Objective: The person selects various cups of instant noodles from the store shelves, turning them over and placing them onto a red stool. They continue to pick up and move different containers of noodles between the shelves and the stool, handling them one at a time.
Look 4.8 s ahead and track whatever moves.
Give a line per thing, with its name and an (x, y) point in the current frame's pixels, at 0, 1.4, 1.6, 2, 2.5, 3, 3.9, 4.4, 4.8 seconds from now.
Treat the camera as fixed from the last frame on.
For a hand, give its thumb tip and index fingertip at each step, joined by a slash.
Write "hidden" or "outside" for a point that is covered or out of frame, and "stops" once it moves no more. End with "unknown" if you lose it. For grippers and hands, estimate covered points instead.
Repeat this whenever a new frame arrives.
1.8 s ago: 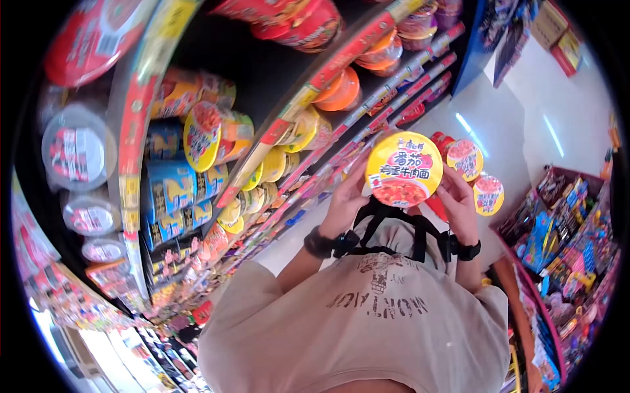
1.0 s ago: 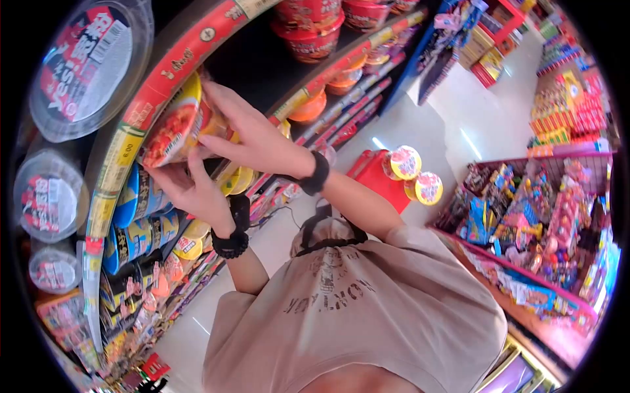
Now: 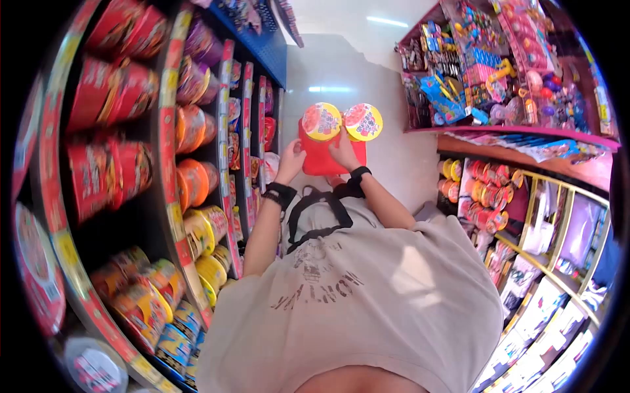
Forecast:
yellow tomato noodle cup: (321, 122) (191, 218) (144, 245) (128, 228) (118, 223) stops
yellow tomato noodle cup: (319, 128) (319, 128) (319, 128) (319, 128) (319, 128) (319, 128) (311, 141) (265, 162) (149, 244)
left hand: (305, 151)/(300, 140) (222, 261)/(178, 270) (177, 265)/(151, 288) (167, 252)/(143, 262) (149, 231)/(131, 229) (238, 187)/(237, 179) (303, 146)/(296, 141) (277, 188)/(233, 179) (182, 257)/(150, 291)
right hand: (330, 144)/(343, 118) (231, 246)/(204, 193) (172, 270)/(138, 233) (148, 238)/(131, 220) (143, 244)/(134, 241) (298, 155)/(296, 146) (327, 139)/(328, 135) (290, 154)/(277, 142) (184, 272)/(140, 234)

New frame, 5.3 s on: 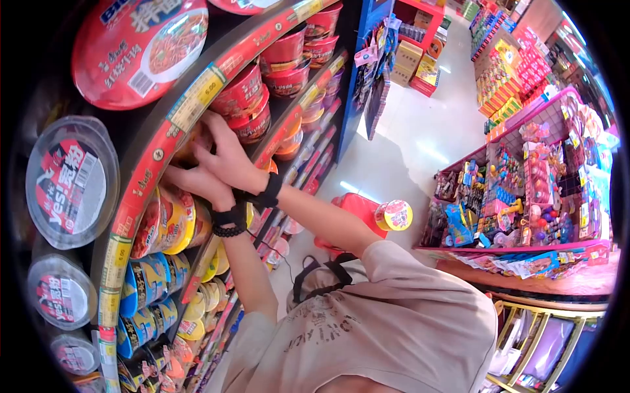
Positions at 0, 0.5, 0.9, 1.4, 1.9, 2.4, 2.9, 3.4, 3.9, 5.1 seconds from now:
yellow tomato noodle cup: (192, 145) (182, 130) stops
yellow tomato noodle cup: (397, 215) (397, 215) (397, 215) (400, 214) (402, 211) (362, 170) (222, 174) (208, 157) (206, 157) (220, 164)
left hand: (191, 137)/(158, 144) (218, 167)/(195, 162) (335, 213)/(338, 207) (377, 220)/(379, 209) (389, 212)/(390, 203) (347, 192)/(338, 161) (251, 204)/(200, 207) (235, 185)/(189, 186) (229, 184)/(188, 184) (366, 213)/(364, 207)
right hand: (197, 150)/(198, 111) (207, 175)/(194, 162) (375, 210)/(373, 205) (402, 217)/(408, 216) (412, 218)/(416, 214) (385, 193)/(388, 165) (253, 207)/(247, 137) (219, 186)/(222, 134) (220, 185)/(225, 135) (396, 224)/(399, 224)

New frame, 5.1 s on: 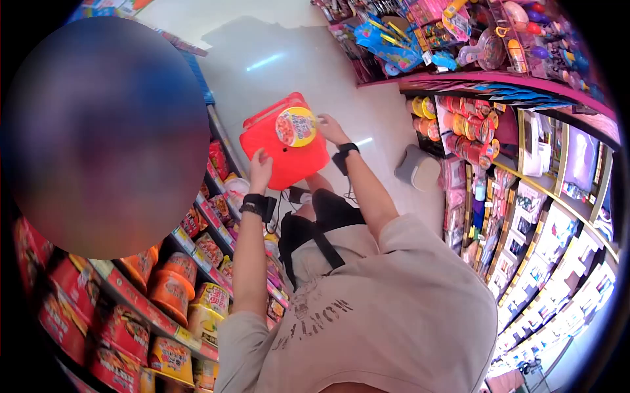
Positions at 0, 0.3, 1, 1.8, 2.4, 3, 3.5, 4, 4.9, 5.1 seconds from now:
yellow tomato noodle cup: (296, 127) (296, 130) (296, 201) (309, 372) outside outside outside outside hidden hidden
left hand: (271, 158)/(263, 149) (287, 142)/(278, 135) (294, 205)/(284, 208) (336, 364)/(305, 381) outside (183, 391)/outside (279, 341)/(277, 342) (289, 343)/(284, 343) (336, 336)/(339, 337) (331, 338)/(340, 336)
right hand: (313, 124)/(317, 116) (309, 125)/(314, 122) (300, 189)/(301, 188) (317, 357)/(293, 359) outside (178, 383)/(157, 387) (249, 292)/(243, 288) (293, 298)/(285, 295) (363, 282)/(357, 277) (379, 267)/(375, 261)

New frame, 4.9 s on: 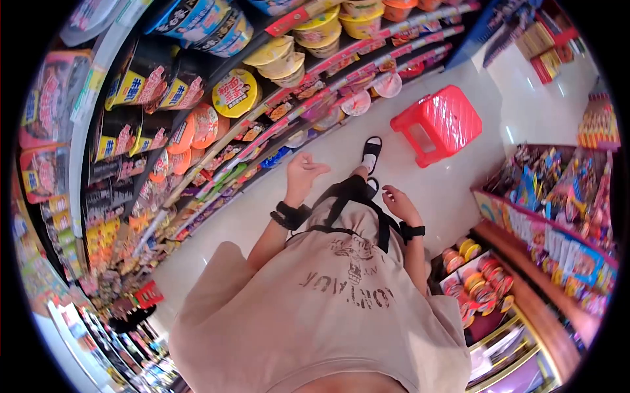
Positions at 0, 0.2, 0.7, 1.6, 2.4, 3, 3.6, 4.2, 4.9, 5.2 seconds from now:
left hand: (324, 160)/(315, 167) (331, 146)/(335, 160) (342, 197)/(343, 190) (296, 197)/(302, 186) (248, 148)/(248, 156) (227, 191)/(229, 187) (245, 209)/(246, 206) (283, 202)/(287, 194) (281, 166)/(286, 159) (286, 172)/(293, 165)
right hand: (386, 195)/(385, 187) (396, 214)/(399, 208) (391, 205)/(394, 199) (360, 200)/(363, 194) (309, 217)/(313, 216) (265, 199)/(267, 191) (271, 223)/(271, 215) (359, 259)/(362, 256) (331, 268)/(338, 265) (337, 264)/(343, 262)

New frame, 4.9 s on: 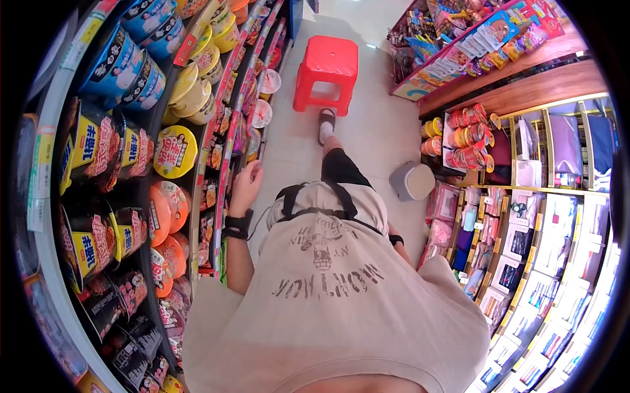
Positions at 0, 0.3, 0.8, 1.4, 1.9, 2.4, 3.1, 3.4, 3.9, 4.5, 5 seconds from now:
left hand: (260, 171)/(258, 164) (268, 172)/(268, 164) (278, 170)/(278, 163) (287, 177)/(286, 170) (287, 192)/(287, 188) (283, 217)/(280, 207) (262, 278)/(260, 270) (259, 281)/(257, 272) (269, 294)/(268, 288) (245, 312)/(238, 300) (136, 299)/(106, 297)
right hand: (372, 220)/(373, 215) (373, 209)/(374, 205) (380, 216)/(380, 214) (365, 213)/(364, 213) (366, 216)/(365, 217) (364, 208)/(362, 210) (354, 256)/(352, 256) (359, 276)/(358, 276) (355, 266)/(355, 264) (327, 259)/(326, 254) (186, 296)/(168, 282)

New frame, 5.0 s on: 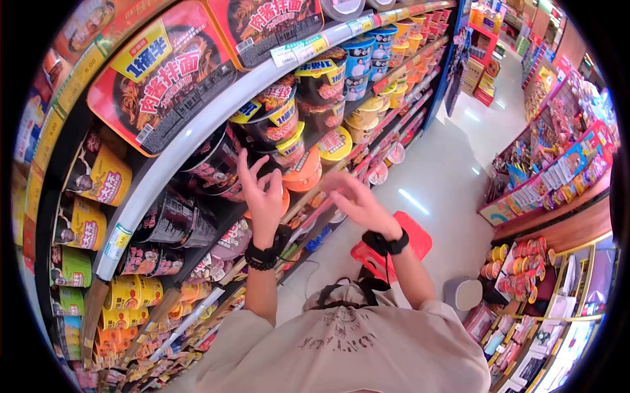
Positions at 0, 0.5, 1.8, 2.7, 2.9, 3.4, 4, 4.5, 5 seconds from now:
black noodle bowl with yellow label: (268, 116) (266, 109) (376, 231) (401, 231) (403, 228) (410, 220) (415, 214) stops
black noodle bowl with yellow label: (288, 147) (288, 147) (288, 147) (288, 147) (288, 147) (288, 147) (288, 147) (288, 147) (276, 132)
left hand: (278, 174)/(248, 152) (279, 142)/(240, 130) (350, 243)/(346, 220) (381, 234)/(382, 227) (389, 228)/(388, 220) (399, 221)/(399, 216) (369, 193)/(370, 187) (287, 150)/(270, 147) (281, 143)/(279, 144)
right hand: (333, 197)/(324, 181) (290, 107)/(297, 84) (406, 241)/(403, 238) (413, 237)/(415, 238) (413, 235)/(416, 236) (414, 229)/(418, 230) (421, 217)/(422, 214) (357, 176)/(347, 157) (300, 146)/(308, 124)

